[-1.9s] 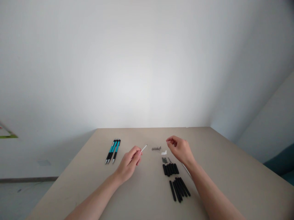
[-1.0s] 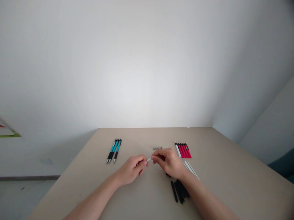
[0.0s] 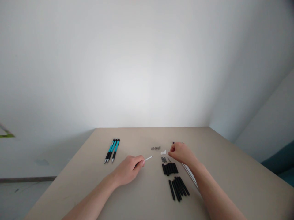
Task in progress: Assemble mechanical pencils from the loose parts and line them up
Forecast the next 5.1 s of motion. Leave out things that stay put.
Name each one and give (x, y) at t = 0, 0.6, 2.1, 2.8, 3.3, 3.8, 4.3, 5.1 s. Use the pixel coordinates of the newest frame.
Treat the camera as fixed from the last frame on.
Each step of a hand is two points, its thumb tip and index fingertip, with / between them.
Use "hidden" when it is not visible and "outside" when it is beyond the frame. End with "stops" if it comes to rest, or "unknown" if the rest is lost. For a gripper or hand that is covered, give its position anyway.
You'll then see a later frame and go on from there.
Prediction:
small metal spring: (169, 159) (168, 160) (154, 157) (149, 158) (150, 159) (151, 159) (147, 153) (149, 157)
long black plastic tube: (172, 190) (172, 190) (172, 190) (172, 190) (172, 190) (167, 192) (157, 176) (160, 152)
left hand: (144, 162)/(142, 170) (145, 163)/(143, 171) (145, 162)/(143, 170) (146, 162)/(144, 170) (146, 161)/(145, 169) (146, 162)/(145, 169) (144, 157)/(143, 164) (145, 160)/(143, 168)
right hand: (172, 152)/(171, 155) (173, 158)/(172, 161) (155, 157)/(154, 159) (153, 157)/(151, 153) (175, 186)/(170, 179) (174, 190)/(164, 188) (162, 176)/(159, 176) (158, 155)/(157, 154)

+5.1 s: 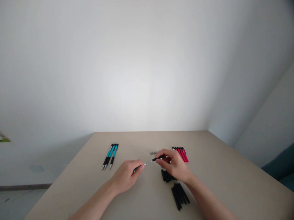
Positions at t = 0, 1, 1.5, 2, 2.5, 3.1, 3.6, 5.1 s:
small metal spring: (148, 163) (148, 161) (148, 162) (145, 158) (143, 155) (146, 162) (146, 165) hidden
long black plastic tube: (159, 158) (186, 141) (183, 143) (148, 170) (141, 181) (159, 156) (157, 158) (148, 167)
left hand: (144, 165)/(142, 175) (144, 164)/(142, 173) (144, 165)/(143, 173) (142, 162)/(139, 170) (140, 160)/(137, 170) (142, 164)/(135, 173) (143, 166)/(135, 175) (145, 171)/(146, 171)
right hand: (157, 160)/(156, 160) (181, 141)/(181, 142) (178, 143)/(177, 143) (148, 172)/(145, 172) (142, 185)/(136, 185) (157, 153)/(155, 158) (156, 155)/(154, 161) (148, 165)/(149, 169)

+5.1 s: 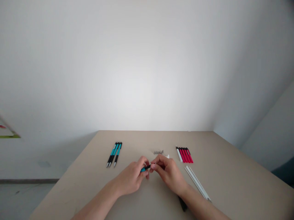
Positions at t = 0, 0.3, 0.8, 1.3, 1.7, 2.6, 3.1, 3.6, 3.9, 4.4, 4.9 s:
right hand: (151, 165)/(152, 169) (150, 166)/(154, 172) (153, 165)/(155, 171) (153, 167)/(153, 169) (153, 167)/(158, 176) (153, 168)/(154, 171) (154, 169)/(156, 174) (154, 166)/(156, 173) (154, 169)/(154, 172) (153, 169)/(153, 171) (154, 171)/(165, 178)

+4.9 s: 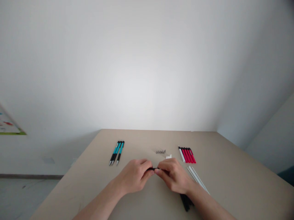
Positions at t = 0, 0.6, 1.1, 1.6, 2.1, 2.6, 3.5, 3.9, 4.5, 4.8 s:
right hand: (156, 170)/(168, 177) (155, 168)/(162, 178) (156, 169)/(159, 176) (155, 166)/(160, 176) (160, 165)/(159, 162) (156, 169)/(164, 179) (155, 168)/(164, 178) (155, 168)/(165, 176) stops

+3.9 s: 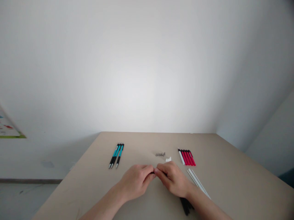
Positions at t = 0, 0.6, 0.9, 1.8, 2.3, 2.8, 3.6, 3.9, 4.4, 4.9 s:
long black plastic tube: (153, 172) (153, 174) hidden hidden hidden hidden (150, 165) (151, 166) (150, 167) (149, 165)
short black rubber grip: hidden hidden hidden hidden hidden hidden (169, 177) (168, 174) (160, 169) (157, 168)
left hand: (154, 175)/(152, 180) (155, 175)/(153, 181) (156, 175)/(154, 181) (156, 174)/(154, 182) (156, 174)/(154, 182) (156, 174)/(154, 181) (149, 169)/(148, 174) (148, 170)/(148, 175) (153, 173)/(154, 166) (152, 168)/(151, 169)
right hand: (155, 171)/(165, 179) (155, 171)/(166, 179) (154, 171)/(166, 180) (154, 170)/(167, 180) (154, 170)/(167, 180) (154, 169)/(166, 180) (176, 187)/(169, 172) (174, 181)/(168, 171) (165, 178)/(160, 166) (156, 171)/(154, 169)

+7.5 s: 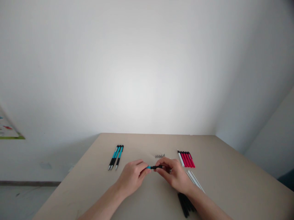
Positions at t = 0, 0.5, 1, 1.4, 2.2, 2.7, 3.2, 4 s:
teal pencil barrel with white inner tube: (148, 167) (148, 169) (149, 170) (149, 170) (149, 170) (142, 169) stops
left hand: (148, 169)/(147, 174) (149, 170)/(146, 177) (149, 170)/(145, 178) (149, 170)/(146, 178) (150, 171)/(147, 178) (149, 168)/(142, 176) stops
right hand: (157, 169)/(156, 170) (155, 171)/(156, 172) (155, 171)/(155, 172) (154, 171)/(155, 173) (154, 170)/(156, 173) (172, 156)/(171, 158) (169, 163)/(165, 161) (169, 161)/(166, 161)

